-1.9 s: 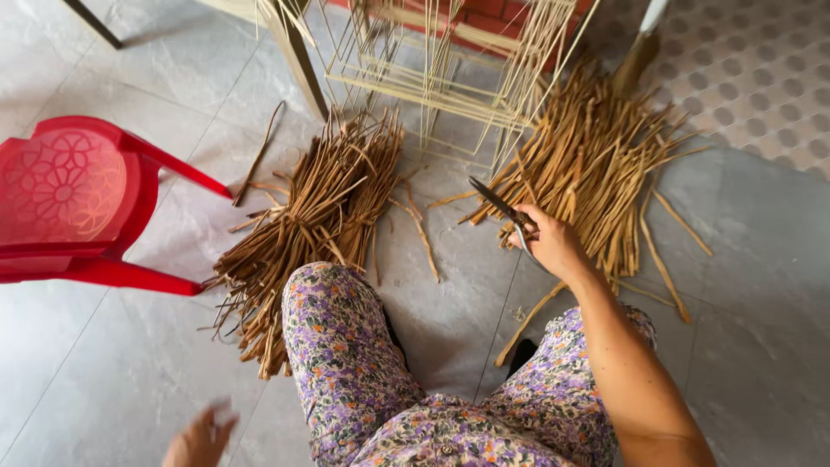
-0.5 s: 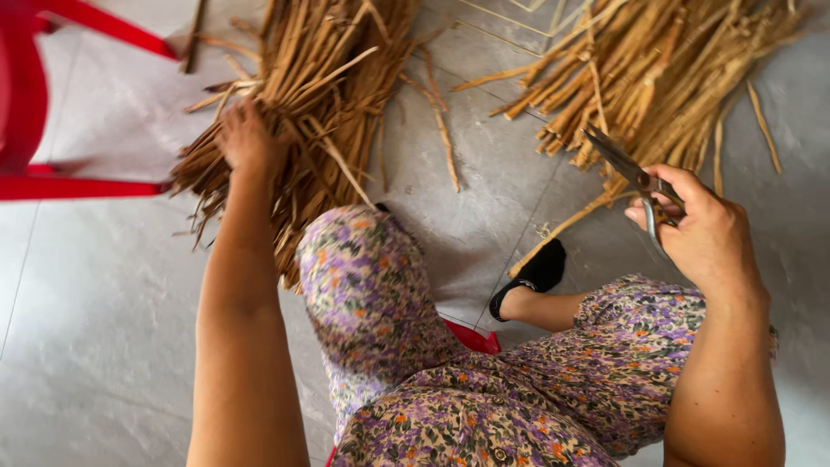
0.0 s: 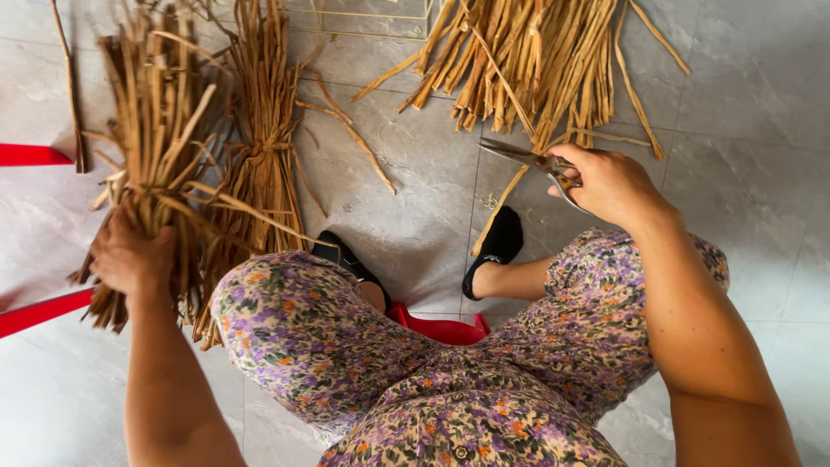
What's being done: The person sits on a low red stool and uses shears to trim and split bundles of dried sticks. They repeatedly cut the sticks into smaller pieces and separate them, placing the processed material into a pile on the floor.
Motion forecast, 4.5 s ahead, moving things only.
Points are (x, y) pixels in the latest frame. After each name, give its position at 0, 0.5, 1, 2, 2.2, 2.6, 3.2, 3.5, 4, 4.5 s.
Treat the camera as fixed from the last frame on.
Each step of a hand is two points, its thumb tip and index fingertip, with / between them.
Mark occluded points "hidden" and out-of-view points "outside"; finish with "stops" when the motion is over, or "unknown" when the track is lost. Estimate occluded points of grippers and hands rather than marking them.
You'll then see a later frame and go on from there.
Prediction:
metal scissors: (542, 162) (538, 161) (545, 185) (532, 147) (539, 163) (536, 170) outside (586, 60) (507, 132) (493, 138)
dark brown tied bundle of stalks: (153, 192) outside (145, 217) stops
light brown tied bundle of stalks: (266, 149) (266, 149) (271, 154) (190, 154) (143, 174) (199, 136) (349, 111) (375, 114) (436, 145) (425, 157)
left hand: (166, 236)/(123, 215) (52, 266)/outside (276, 217)/(242, 186) (227, 232)/(171, 202) (177, 230)/(127, 212) (236, 175)/(197, 145) (337, 186)/(304, 136) (355, 207)/(325, 157) (426, 203)/(391, 182) (420, 187)/(414, 179)
right hand: (549, 194)/(552, 155) (547, 195)/(545, 150) (553, 217)/(549, 175) (533, 155)/(541, 147) (536, 169)/(548, 167) (535, 172)/(541, 177) outside (530, 90)/(545, 73) (444, 165)/(471, 130) (441, 173)/(474, 128)

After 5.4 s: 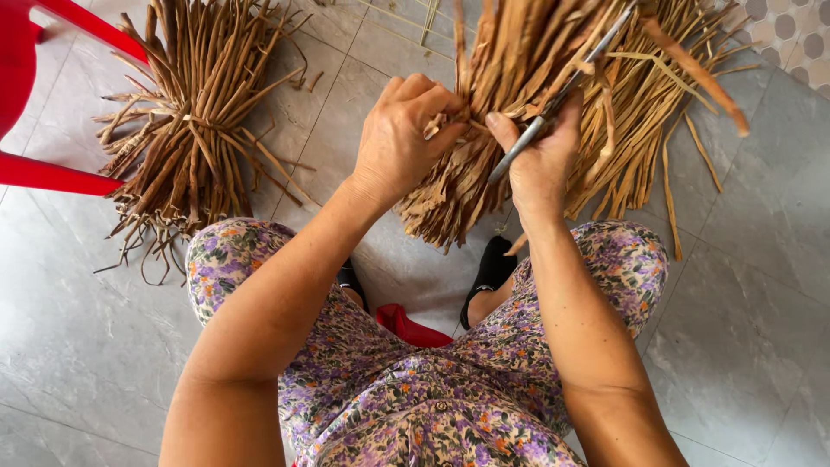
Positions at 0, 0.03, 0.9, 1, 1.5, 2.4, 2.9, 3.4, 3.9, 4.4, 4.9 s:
metal scissors: (555, 104) (553, 104) (533, 90) (539, 89) (532, 105) (564, 75) (554, 86) (553, 90) (557, 92) (529, 104) (487, 84)
light brown tied bundle of stalks: (486, 117) (485, 114) (480, 106) (488, 109) (471, 129) (488, 107) (484, 114) (476, 106) (465, 112) (457, 102) (404, 74)
left hand: (461, 125)/(451, 107) (458, 124)/(451, 108) (445, 125)/(443, 116) (446, 123)/(443, 113) (429, 111)/(416, 110) (450, 164)/(453, 182) (464, 117)/(449, 71) (450, 107)/(445, 100) (432, 111)/(396, 68) (470, 143)/(442, 67) (434, 108)/(412, 45)
right hand: (491, 115)/(551, 71) (491, 115)/(553, 70) (487, 114)/(524, 91) (491, 115)/(530, 88) (487, 126)/(521, 91) (501, 102)/(544, 69) (495, 108)/(533, 76) (493, 107)/(527, 73) (506, 101)/(530, 79) (489, 116)/(504, 100) (440, 111)/(454, 83)

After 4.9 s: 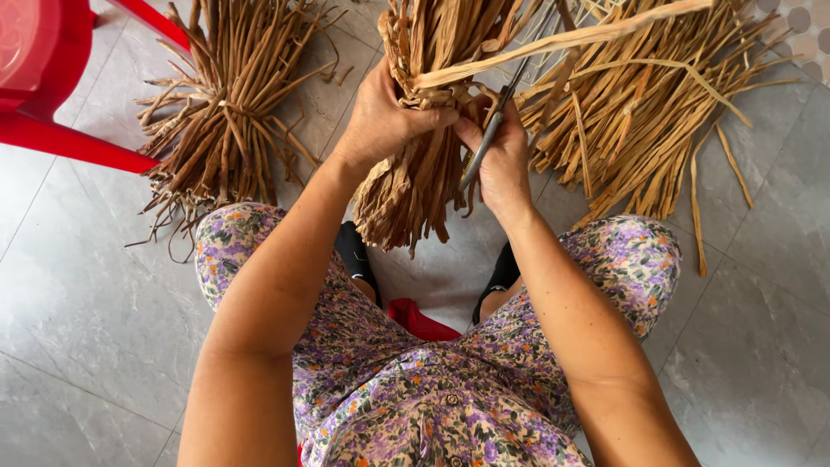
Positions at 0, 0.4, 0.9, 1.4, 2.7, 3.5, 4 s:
metal scissors: (503, 101) (479, 111) (511, 113) (522, 122) (502, 141) (600, 116) (591, 111)
light brown tied bundle of stalks: (425, 88) (411, 100) (370, 84) (412, 94) (421, 113) (224, 100) (320, 145)
left hand: (451, 120)/(435, 62) (435, 133)/(424, 87) (403, 118)/(396, 77) (436, 125)/(423, 83) (432, 144)/(417, 86) (301, 86)/(274, 51) (284, 119)/(279, 109)
right hand: (458, 125)/(472, 100) (443, 136)/(452, 113) (463, 130)/(471, 118) (476, 132)/(492, 119) (455, 153)/(480, 134) (557, 125)/(563, 119) (553, 119)/(560, 112)

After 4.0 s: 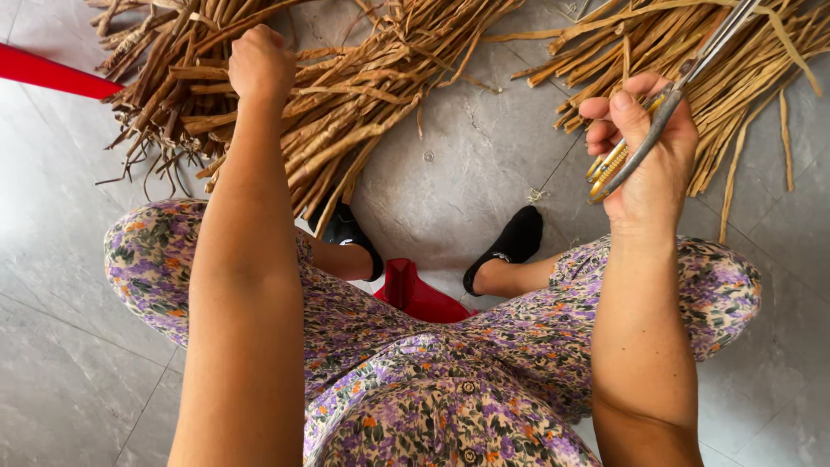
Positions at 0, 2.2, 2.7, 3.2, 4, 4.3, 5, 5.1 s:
metal scissors: (677, 88) (516, 93) (499, 112) (508, 118) (458, 213) (474, 210) (606, 134) (631, 134)
small handful of dried stalks: hidden (428, 96) (435, 79) (436, 84) (369, 61) (374, 60) (484, 98) (482, 98)
left hand: (284, 52)/(278, 38) (415, 39)/(425, 50) (434, 39)/(447, 32) (442, 46)/(453, 36) outside outside (462, 128)/(473, 123) (457, 129)/(465, 120)
right hand: (625, 93)/(634, 84) (476, 114)/(484, 97) (463, 153)/(469, 133) (472, 147)/(478, 138) (446, 233)/(458, 213) (470, 235)/(477, 209) (558, 187)/(608, 125) (572, 177)/(626, 123)

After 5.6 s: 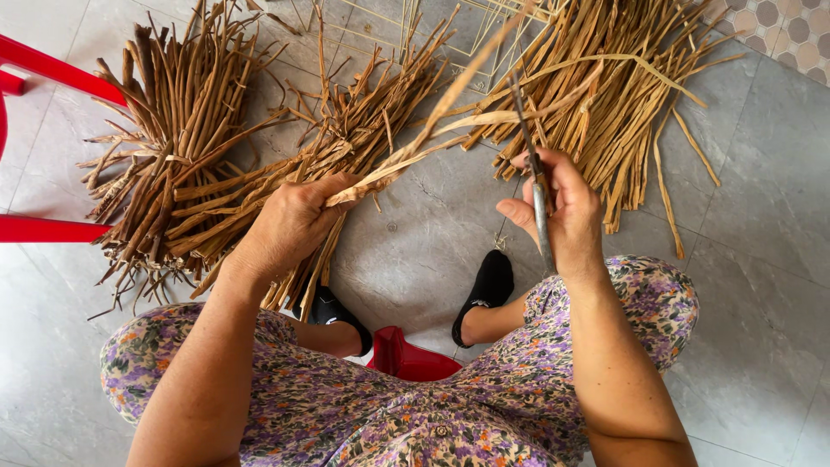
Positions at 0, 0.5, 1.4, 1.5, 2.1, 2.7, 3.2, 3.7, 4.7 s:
metal scissors: (534, 163) (540, 159) (473, 190) (472, 186) (475, 187) (379, 222) (545, 159) (792, 180) (499, 235)
small handful of dried stalks: (383, 175) (380, 180) (374, 166) (373, 164) (376, 165) (327, 165) (500, 168) (446, 128) (550, 100)
left hand: (355, 202)/(357, 180) (341, 208)/(350, 184) (347, 197)/(345, 176) (348, 198)/(348, 177) (355, 182)/(358, 171) (303, 111)/(338, 128) (468, 273)/(468, 183) (464, 162)/(469, 167) (561, 115)/(552, 119)
right hand: (497, 203)/(525, 155) (508, 193)/(523, 154) (456, 229)/(470, 192) (455, 226)/(470, 190) (452, 220)/(461, 188) (365, 264)/(364, 225) (490, 180)/(496, 166) (717, 172)/(721, 166) (517, 228)/(521, 228)

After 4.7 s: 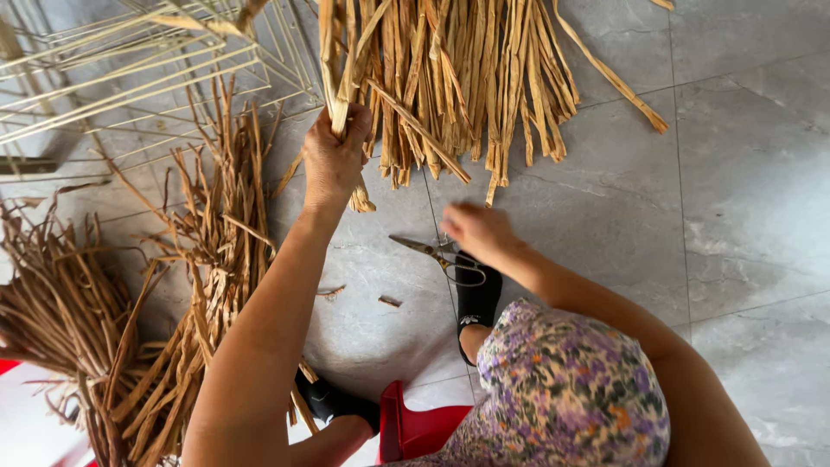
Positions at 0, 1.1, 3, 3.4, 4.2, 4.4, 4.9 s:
small handful of dried stalks: (340, 104) (350, 33) hidden hidden hidden hidden hidden
loose bunch of golden stalks: (447, 65) (442, 53) (421, 100) (440, 97) (466, 65) (488, 25) (453, 57)
left hand: (368, 112)/(364, 119) (375, 51)/(376, 31) (429, 99)/(407, 88) (453, 121)/(398, 89) (472, 93)/(460, 62) (481, 71)/(470, 10) (446, 124)/(437, 77)
right hand: (444, 223)/(450, 217) (496, 89)/(488, 90) (443, 114)/(440, 118) (570, 68)/(581, 33) (474, 108)/(467, 71) (494, 84)/(490, 25) (454, 112)/(447, 92)

